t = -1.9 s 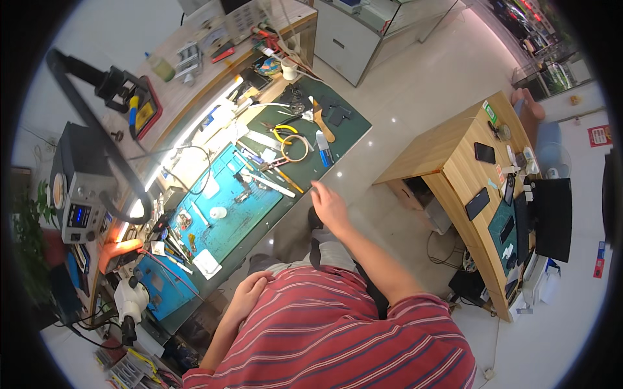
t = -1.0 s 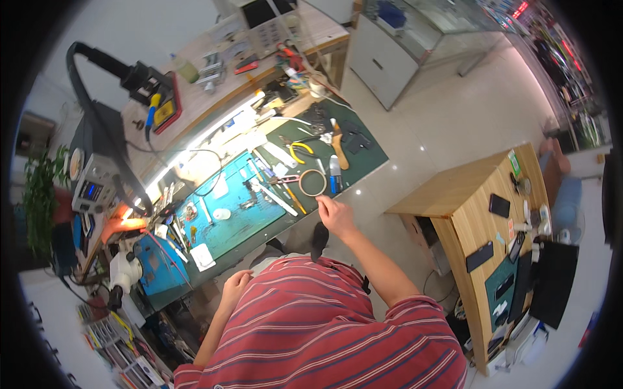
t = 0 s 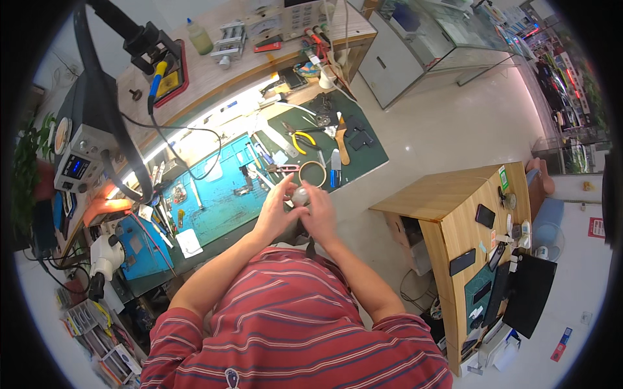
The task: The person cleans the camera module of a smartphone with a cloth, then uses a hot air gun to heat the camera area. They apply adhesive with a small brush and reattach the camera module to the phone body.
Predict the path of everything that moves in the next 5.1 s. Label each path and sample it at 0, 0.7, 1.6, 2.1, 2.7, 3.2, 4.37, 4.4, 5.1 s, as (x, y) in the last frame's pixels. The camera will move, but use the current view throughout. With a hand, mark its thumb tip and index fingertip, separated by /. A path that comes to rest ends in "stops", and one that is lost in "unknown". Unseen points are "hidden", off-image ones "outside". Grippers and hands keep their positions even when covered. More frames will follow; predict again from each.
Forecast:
small clear plastic bottle: (300, 196) (362, 157) stops
broken gray phone back cover with camera lenses: (322, 109) (320, 115) (231, 226) (223, 224) (223, 224) (220, 222) (219, 214) (218, 214) (215, 224)
left hand: (304, 208)/(295, 179) (317, 127)/(300, 123) (215, 225)/(216, 223) (216, 267)/(213, 263) (253, 273)/(237, 266) (257, 290)/(242, 282) (221, 228)/(209, 217) (221, 228)/(209, 216) (199, 230)/(200, 223)
right hand: (299, 206)/(305, 182) (369, 194)/(386, 177) (303, 228)/(299, 214) (301, 262)/(300, 248) (298, 240)/(298, 228) (239, 225)/(227, 217) (218, 202)/(217, 198) (218, 203)/(216, 199) (225, 218)/(219, 217)

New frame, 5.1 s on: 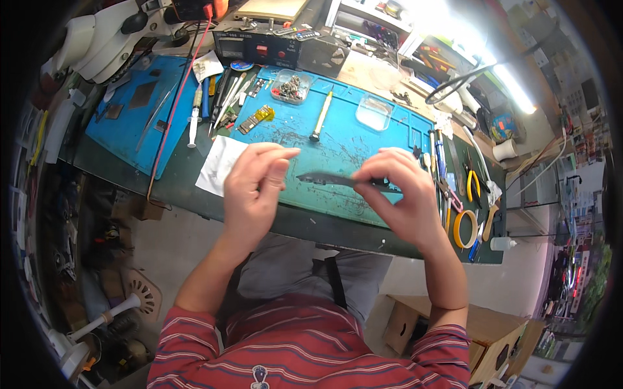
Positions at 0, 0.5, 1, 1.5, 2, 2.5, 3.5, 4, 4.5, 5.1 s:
yellow tape roll: (466, 230) (466, 230) (466, 230) (466, 230) (466, 230) (466, 230) (466, 230) (466, 230) (468, 226) (365, 175)
broken gray phone back cover with camera lenses: (341, 180) (342, 228) (340, 233) (363, 221) (365, 214) (365, 214) (367, 221) (448, 251) (478, 276) (410, 220)
white square wipe: (220, 165) (220, 165) (220, 165) (220, 165) (234, 170) (122, 144) (137, 118) stops
left hand: (288, 163)/(295, 155) (280, 181)/(283, 170) (273, 181)/(278, 171) (229, 176)/(218, 149) (218, 166)/(220, 153) (111, 151)/(110, 145) (273, 198)/(279, 163) (373, 225)/(391, 207) (450, 234)/(454, 230) (347, 207)/(355, 186)
right hand: (362, 187)/(358, 175) (354, 253)/(351, 242) (348, 255)/(347, 218) (358, 244)/(375, 208) (360, 237)/(382, 202) (360, 239)/(383, 204) (357, 246)/(379, 209) (425, 269)/(460, 243) (458, 285)/(490, 273) (388, 241)/(425, 213)

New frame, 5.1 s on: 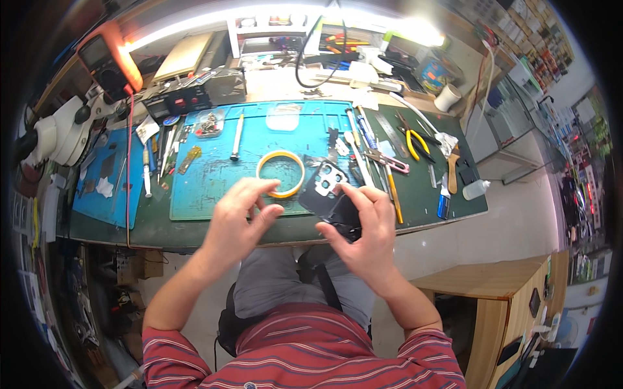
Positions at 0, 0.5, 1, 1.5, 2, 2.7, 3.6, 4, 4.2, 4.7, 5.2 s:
yellow tape roll: (280, 174) (276, 172) (268, 176) (270, 171) (270, 172) (414, 154) (416, 163) stops
broken gray phone back cover with camera lenses: (331, 198) (270, 203) (249, 206) (257, 208) (260, 214) (266, 209) (252, 209) stops
left hand: (274, 208)/(276, 187) (268, 216)/(269, 191) (233, 199)/(246, 186) (248, 201)/(256, 181) (246, 207)/(248, 182) (252, 228)/(259, 208) (264, 250)/(271, 235) (264, 252)/(269, 237) (261, 251)/(268, 236) (259, 247)/(262, 234) (194, 216)/(203, 207)
right hand: (322, 226)/(346, 186) (277, 255)/(290, 202) (290, 194)/(288, 187) (292, 191)/(290, 181) (298, 189)/(291, 174) (422, 177)/(421, 169) (426, 184)/(430, 170) (432, 184)/(435, 171) (431, 185)/(436, 172) (427, 185)/(430, 175) (427, 189)/(430, 180)

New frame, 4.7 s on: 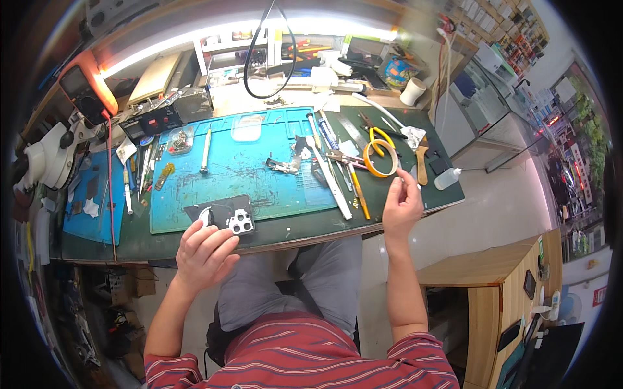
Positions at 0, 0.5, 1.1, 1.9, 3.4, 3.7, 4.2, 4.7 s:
thin yellow-handled tool: (359, 193) (359, 193) (359, 193) (359, 193) (371, 183) (391, 183) (332, 160) (350, 158)
left hand: (235, 253)/(236, 240) (170, 226)/(179, 218) (170, 205)/(163, 185) (169, 208)/(160, 188) (228, 241)/(210, 195) (225, 243)/(215, 198) (212, 226)/(207, 189) (229, 238)/(228, 193)
right hand: (397, 180)/(399, 171) (397, 184)/(400, 175) (402, 187)/(405, 178) (355, 197)/(360, 195) (376, 205)/(383, 193) (395, 192)/(400, 184) (321, 177)/(325, 168) (347, 174)/(343, 161)

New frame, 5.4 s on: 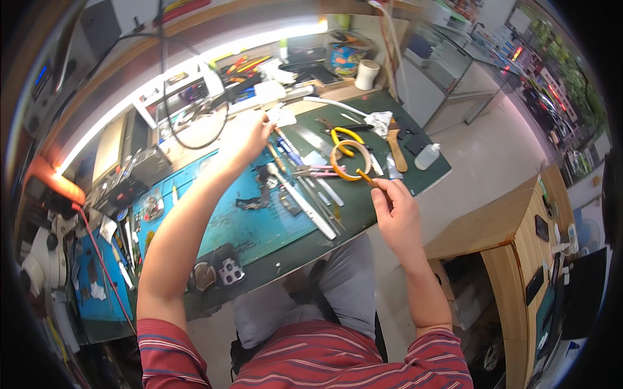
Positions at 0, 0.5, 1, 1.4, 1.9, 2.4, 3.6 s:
thin yellow-handled tool: (367, 179) (395, 187) (370, 192) (318, 206) (316, 210) (315, 223) hidden
crumpled stained white cloth: (281, 116) (283, 114) (310, 152) (311, 181) (296, 201) (296, 229) (222, 306)
left hand: (273, 123)/(265, 123) (273, 111)/(266, 108) (300, 144)/(305, 124) (294, 173)/(306, 147) (280, 190)/(299, 176) (294, 235)/(301, 218) (219, 301)/(239, 294)
right hand: (376, 192)/(376, 183) (399, 199)/(399, 192) (377, 206)/(374, 195) (324, 218)/(319, 206) (319, 222)/(314, 203) (314, 236)/(315, 208) (287, 262)/(282, 256)

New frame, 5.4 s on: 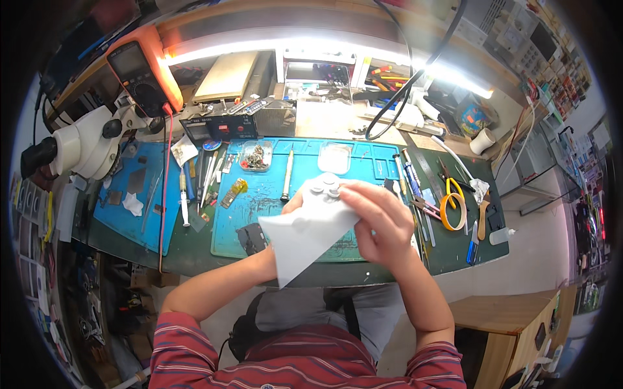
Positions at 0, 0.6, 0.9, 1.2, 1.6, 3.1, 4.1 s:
broken gray phone back cover with camera lenses: (310, 224) (300, 245) (302, 246) (302, 247) (298, 249) (359, 238) (361, 186)
thin yellow-handled tool: hidden hidden hidden hidden hidden (329, 212) (324, 177)
crumpled stained white cloth: hidden hidden hidden hidden hidden (321, 203) (318, 177)
left hand: (328, 214)/(328, 188) (321, 240)/(322, 203) (301, 206)/(320, 201) (285, 198)/(314, 206) (300, 238)/(315, 234) (322, 218)/(323, 192) (321, 190)/(330, 184)
right hand: (357, 207)/(346, 189) (334, 226)/(324, 215) (334, 225)/(327, 215) (333, 224)/(327, 215) (330, 231)/(320, 223) (372, 203)/(353, 185) (357, 158)/(349, 151)

